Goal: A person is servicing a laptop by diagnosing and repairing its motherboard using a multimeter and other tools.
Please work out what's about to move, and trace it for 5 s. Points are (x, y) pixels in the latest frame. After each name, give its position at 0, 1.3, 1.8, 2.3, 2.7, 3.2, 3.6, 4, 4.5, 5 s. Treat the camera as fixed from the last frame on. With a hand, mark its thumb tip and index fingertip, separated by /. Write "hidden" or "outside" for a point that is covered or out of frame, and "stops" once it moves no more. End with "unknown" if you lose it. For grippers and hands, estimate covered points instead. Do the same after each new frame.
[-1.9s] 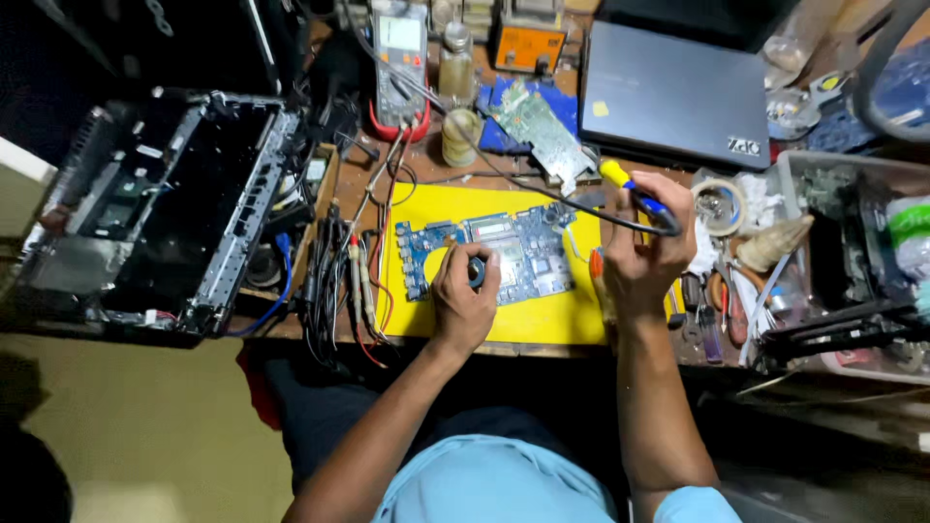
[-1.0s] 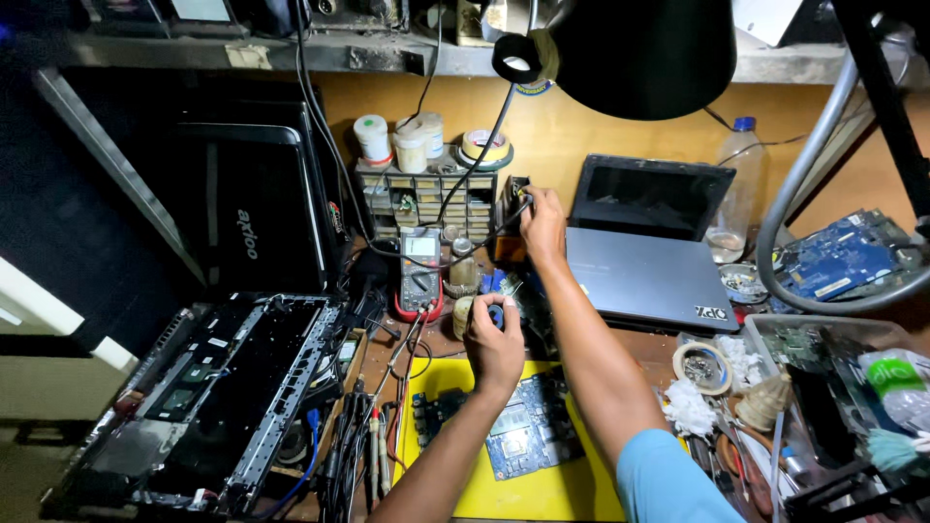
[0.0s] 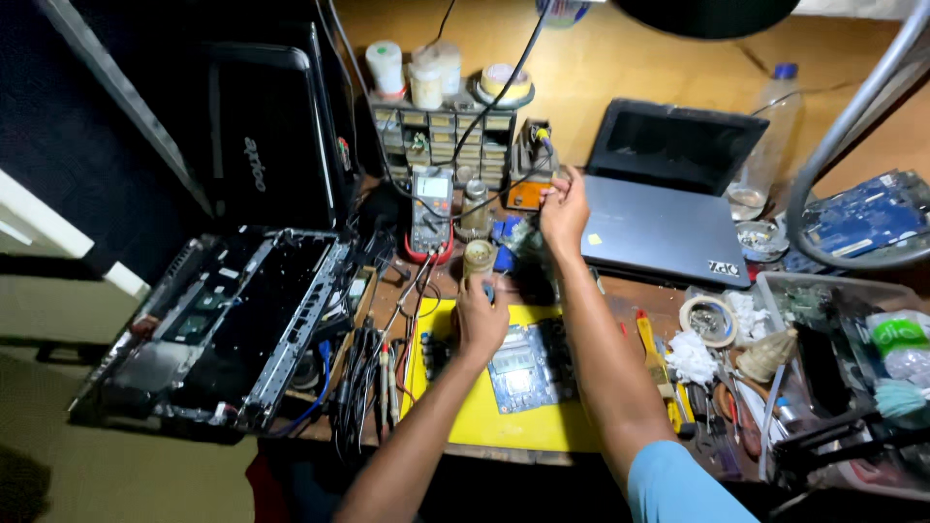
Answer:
small dark solder spool: (488, 291) (465, 316) stops
black-tipped multimeter probe: (394, 386) (449, 392) (510, 441) (481, 408) (480, 417) (480, 426) stops
red-tipped multimeter probe: (384, 381) (453, 382) (515, 443) (584, 425) (574, 420) (570, 425) stops
left hand: (498, 283)/(490, 283) (447, 421)/(446, 396) (498, 435)/(514, 418) (491, 409)/(497, 396) (496, 412)/(491, 403) (500, 422)/(498, 415) stops
right hand: (555, 190)/(571, 167) (501, 415)/(495, 396) (538, 425)/(523, 417) (572, 415)/(579, 400) (552, 411)/(563, 394) (550, 422)/(550, 413) stops

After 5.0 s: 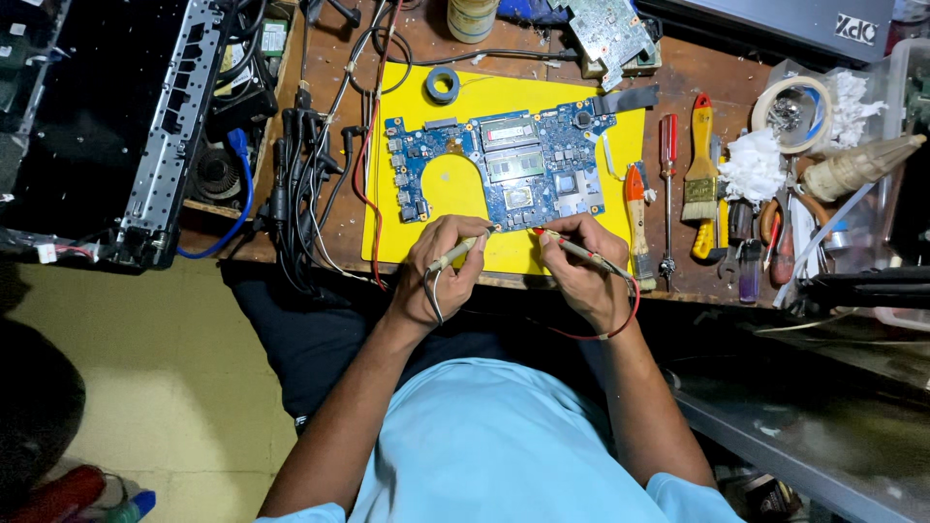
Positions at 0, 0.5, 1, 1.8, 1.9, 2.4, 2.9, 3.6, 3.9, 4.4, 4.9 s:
red-tipped multimeter probe: (575, 251) (579, 251) (578, 250) (574, 250) (574, 250) (574, 250) (581, 252) (582, 251) (581, 251) (559, 260) (556, 260)
right hand: (545, 234)/(547, 227) (547, 233)/(550, 226) (546, 234)/(548, 227) (546, 233)/(547, 226) (546, 233)/(547, 226) (547, 235)/(548, 228) (553, 236)/(556, 230) (557, 234)/(559, 229) (555, 234)/(558, 230) (533, 242)/(534, 234) (530, 245)/(529, 235)

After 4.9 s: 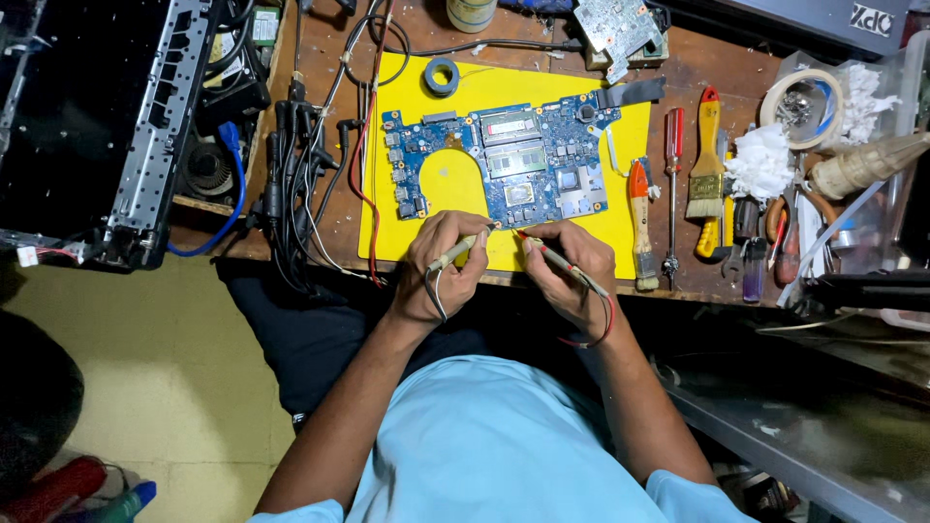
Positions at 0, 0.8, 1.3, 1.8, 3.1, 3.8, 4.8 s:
red-tipped multimeter probe: (557, 259) (554, 259) (555, 260) (571, 257) (570, 257) (570, 256) (586, 256)
right hand: (530, 242)/(529, 232) (527, 242)/(529, 234) (527, 242)/(527, 234) (545, 235)/(548, 229) (545, 234)/(548, 231) (544, 234)/(548, 231) (566, 228)/(576, 221)

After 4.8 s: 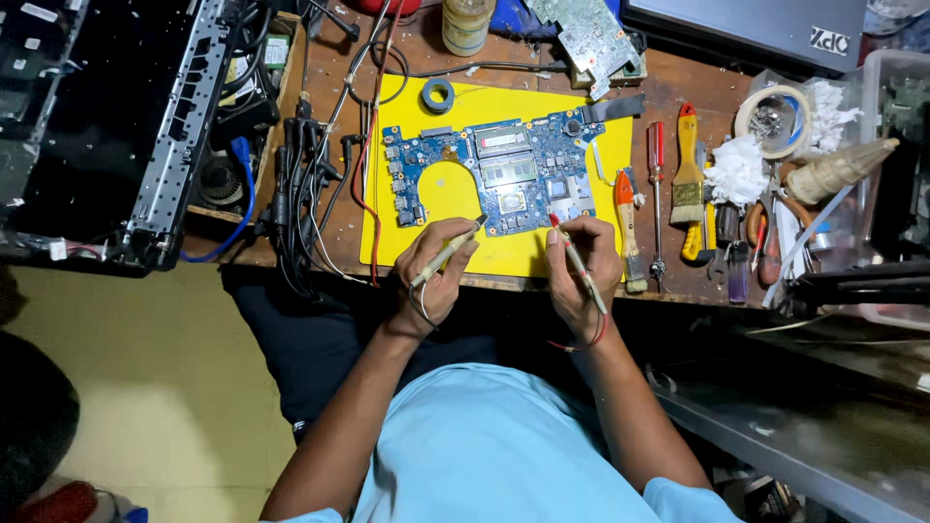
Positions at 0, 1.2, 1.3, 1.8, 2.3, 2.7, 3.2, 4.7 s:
black-tipped multimeter probe: (448, 251) (336, 171) (335, 173) (352, 221) stops
red-tipped multimeter probe: (574, 257) (351, 174) (349, 174) (353, 202) stops
green circuit board: (591, 35) (591, 35) (591, 35) (614, 15) (569, 142) (549, 166) (556, 144) (530, 149)
left hand: (471, 240)/(472, 228) (383, 203)/(353, 166) (371, 211)/(356, 169) (438, 169)/(430, 133) (449, 195)/(443, 161) (457, 199)/(448, 196) (456, 202)/(449, 195) (451, 203)/(451, 186)
right hand: (556, 234)/(565, 227) (577, 115)/(605, 101) (570, 114)/(602, 102) (611, 74)/(625, 71) (612, 157)/(614, 142) (584, 185)/(583, 174) (585, 185)/(590, 171) (652, 160)/(652, 148)

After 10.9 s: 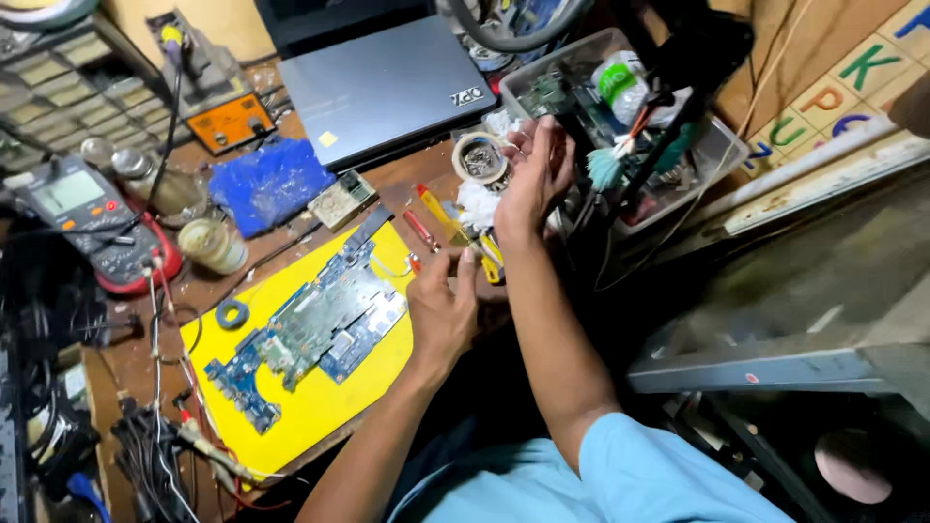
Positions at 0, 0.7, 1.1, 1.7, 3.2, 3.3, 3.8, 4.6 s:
large blue motherboard with protruding tab: hidden hidden hidden (511, 87) (298, 323) (296, 325) (319, 346) (317, 350)
left hand: (471, 253)/(477, 258) (524, 194)/(531, 203) (508, 202)/(517, 212) (437, 225)/(451, 230) (263, 399)/(258, 400) (260, 398)/(255, 399) (253, 392)/(224, 378) (228, 418)/(217, 393)
right hand: (549, 118)/(543, 125) (593, 77)/(604, 82) (531, 99)/(555, 106) (514, 132)/(503, 136) (377, 324)/(382, 333) (379, 315)/(384, 332) (383, 262)/(339, 276) (389, 286)/(371, 268)

